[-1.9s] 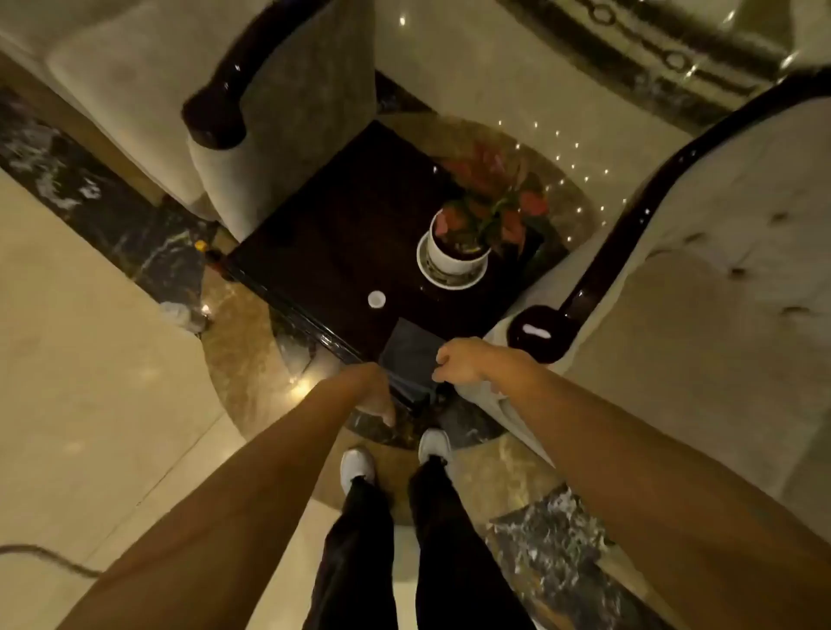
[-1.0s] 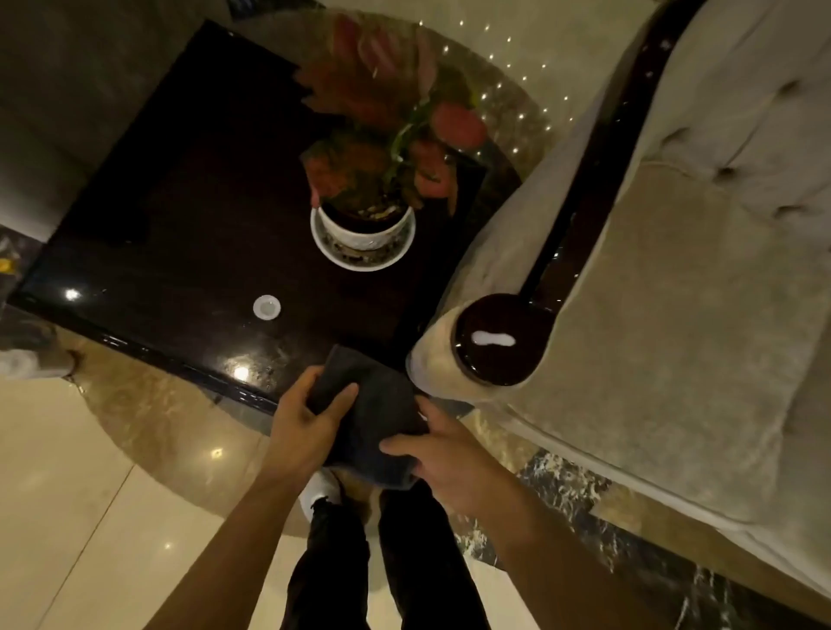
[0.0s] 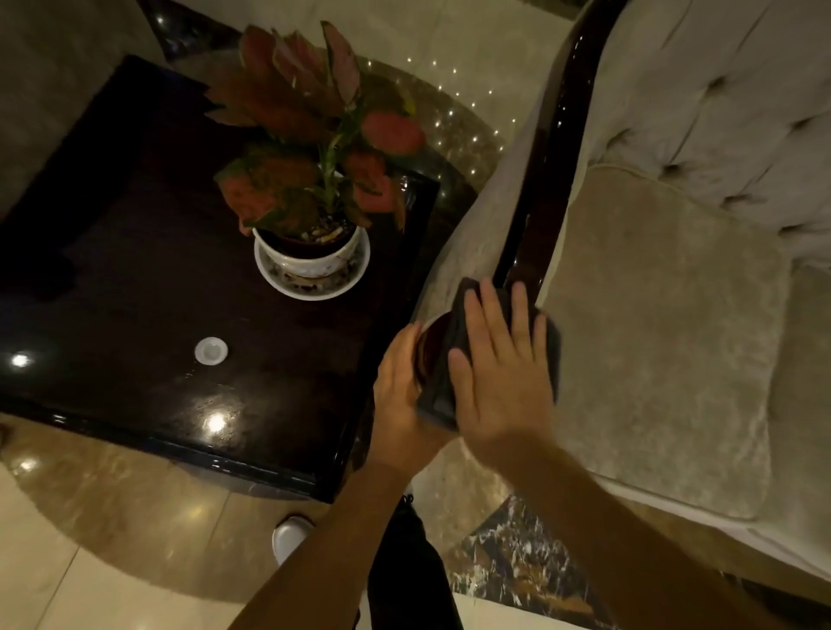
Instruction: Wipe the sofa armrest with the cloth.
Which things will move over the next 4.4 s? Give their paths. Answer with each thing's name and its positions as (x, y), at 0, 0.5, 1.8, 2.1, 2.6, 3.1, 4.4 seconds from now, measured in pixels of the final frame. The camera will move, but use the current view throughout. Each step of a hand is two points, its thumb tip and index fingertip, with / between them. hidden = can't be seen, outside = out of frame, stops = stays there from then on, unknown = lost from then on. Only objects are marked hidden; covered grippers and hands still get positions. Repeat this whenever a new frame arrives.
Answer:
dark gray cloth: (493, 357) (467, 359) (593, 48) outside outside outside outside
left hand: (469, 384)/(420, 320) (467, 410)/(431, 351) (605, 93)/(557, 79) (628, 10)/(594, 17) outside outside outside
right hand: (459, 341)/(477, 288) (400, 353)/(394, 318) (577, 26)/(559, 48) outside outside outside outside

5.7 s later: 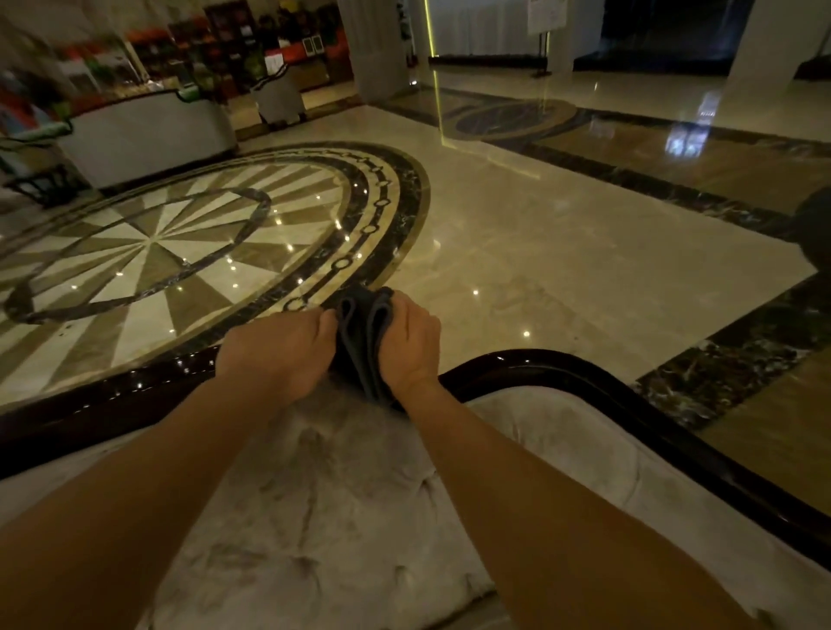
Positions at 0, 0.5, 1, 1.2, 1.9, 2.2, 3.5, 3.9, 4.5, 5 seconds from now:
dark gray cloth: (367, 340) (400, 375) (479, 382) (520, 374) outside outside outside outside outside outside
left hand: (331, 310)/(326, 337) (332, 313)/(326, 339) (438, 329)/(426, 318) (473, 345)/(467, 338) (825, 503)/(789, 512) outside/(825, 539) outside outside outside outside
right hand: (396, 295)/(376, 320) (397, 381)/(398, 379) (463, 361)/(470, 363) (523, 350)/(523, 355) outside outside outside outside outside outside

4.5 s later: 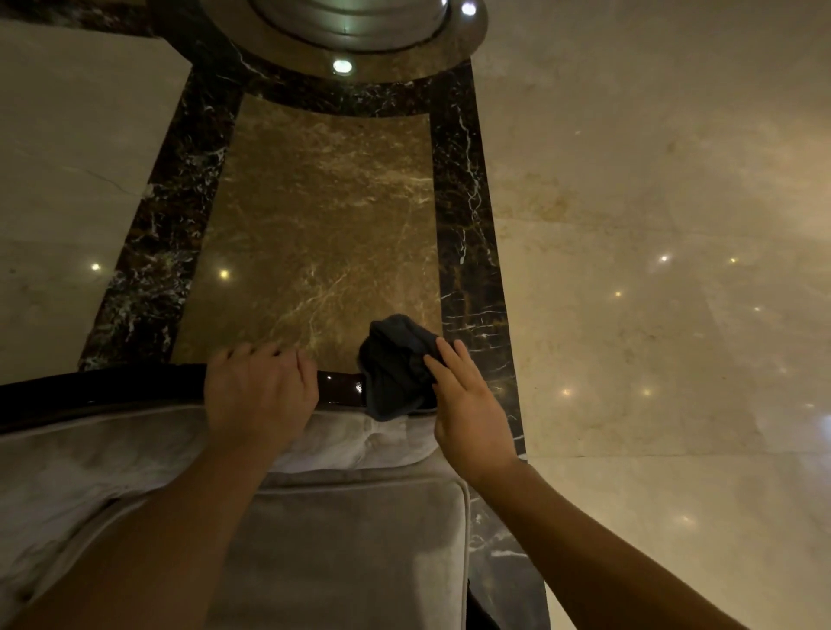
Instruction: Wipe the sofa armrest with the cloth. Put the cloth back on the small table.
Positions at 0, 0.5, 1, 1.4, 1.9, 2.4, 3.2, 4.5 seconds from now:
dark gray cloth: (401, 368) (416, 378) (432, 389) (402, 372) (430, 354) (390, 496) hidden hidden
left hand: (295, 344)/(278, 387) (298, 347)/(282, 385) (297, 346)/(281, 383) (294, 344)/(282, 383) (297, 354)/(270, 361) (376, 519)/(385, 505) unknown
right hand: (439, 399)/(429, 359) (365, 379)/(375, 363) (468, 338)/(458, 351) (397, 394)/(382, 345) (406, 310)/(411, 335) (395, 483)/(369, 504) unknown

